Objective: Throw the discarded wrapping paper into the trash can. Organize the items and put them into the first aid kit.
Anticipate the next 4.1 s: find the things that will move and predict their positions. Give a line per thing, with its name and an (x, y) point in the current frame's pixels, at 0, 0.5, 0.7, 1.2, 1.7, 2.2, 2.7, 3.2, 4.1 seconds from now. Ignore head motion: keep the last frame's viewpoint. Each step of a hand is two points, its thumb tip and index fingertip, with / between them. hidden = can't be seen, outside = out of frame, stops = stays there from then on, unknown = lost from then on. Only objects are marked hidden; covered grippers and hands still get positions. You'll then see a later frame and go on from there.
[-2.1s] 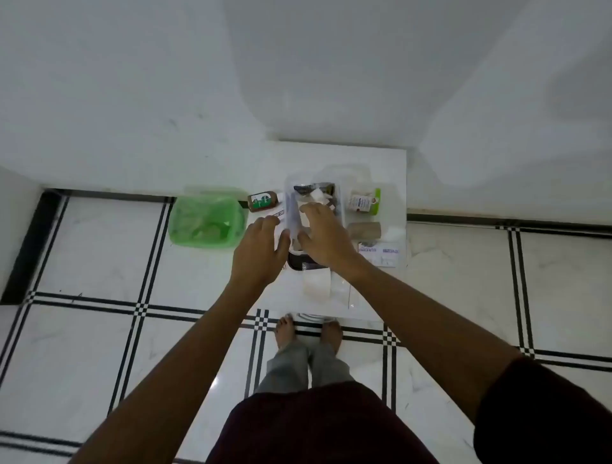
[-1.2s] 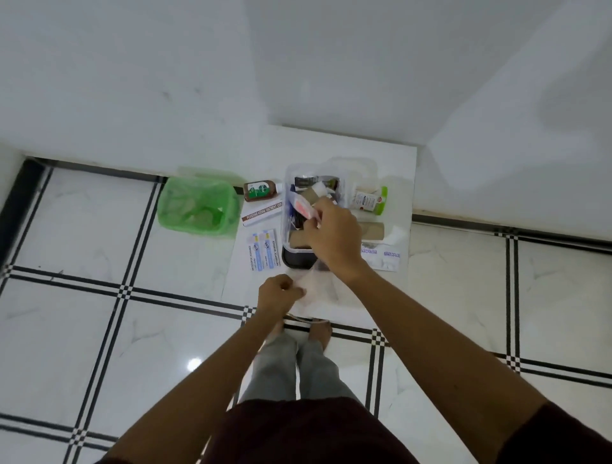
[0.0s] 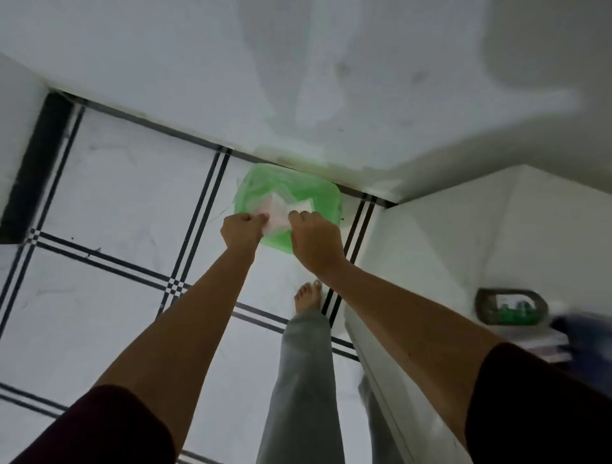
brown bottle with green label: (513, 307) (513, 307) (513, 307) (513, 307) (513, 307) (513, 307) (526, 306) (599, 336) outside
left hand: (266, 218)/(262, 232) (275, 234)/(269, 230) (330, 250)/(324, 237) outside outside outside (536, 333)/(534, 314) outside outside
right hand: (307, 244)/(299, 233) (312, 260)/(314, 252) (355, 267)/(355, 258) outside outside outside outside outside outside

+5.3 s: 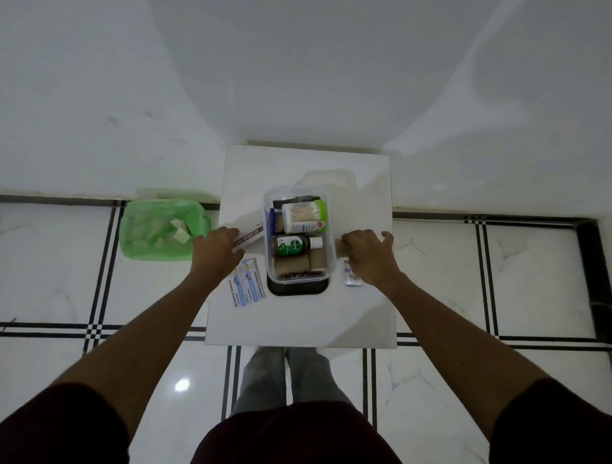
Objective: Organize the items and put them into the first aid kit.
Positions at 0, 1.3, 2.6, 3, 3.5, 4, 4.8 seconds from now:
long white ointment box: (247, 236) (276, 227) (270, 227) stops
tan bandage roll: (342, 247) (304, 267) (307, 267) (307, 267) (307, 267) (307, 267) hidden
blue and white plaster strips: (246, 283) (246, 283) (249, 295) (256, 303) (256, 307) (237, 311) (305, 261)
silver foil medicine packet: (353, 275) (353, 275) (356, 272) (352, 247) (327, 234) (302, 253) (298, 241)
left hand: (242, 249)/(236, 234) (281, 234)/(271, 211) (251, 302)/(234, 277) (248, 295)/(236, 280) (246, 298)/(232, 298) (223, 302)/(218, 305) (287, 258)/(265, 257)
right hand: (354, 259)/(346, 242) (316, 263)/(304, 261) (352, 271)/(354, 265) (363, 245)/(367, 247) (348, 232)/(350, 232) (314, 258)/(329, 258) (315, 261)/(334, 255)

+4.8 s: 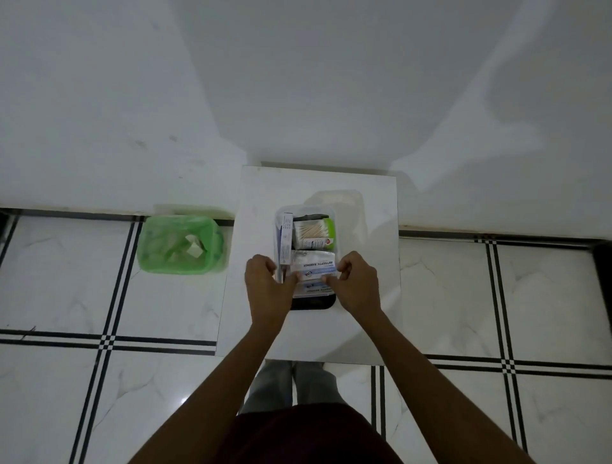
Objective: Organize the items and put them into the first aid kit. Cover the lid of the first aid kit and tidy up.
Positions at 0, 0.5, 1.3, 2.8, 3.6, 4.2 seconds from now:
black lid with first aid label: (313, 302) (307, 300) (342, 242) (300, 249) stops
left hand: (297, 272)/(276, 271) (266, 273)/(273, 279) (274, 272)/(282, 279) (271, 253)/(276, 272) (272, 223)/(264, 206) (283, 219)/(272, 196)
right hand: (323, 276)/(341, 270) (326, 284)/(342, 291) (345, 248)/(347, 232) (327, 244)/(325, 258) (326, 216)/(325, 224) (304, 231)/(324, 201)

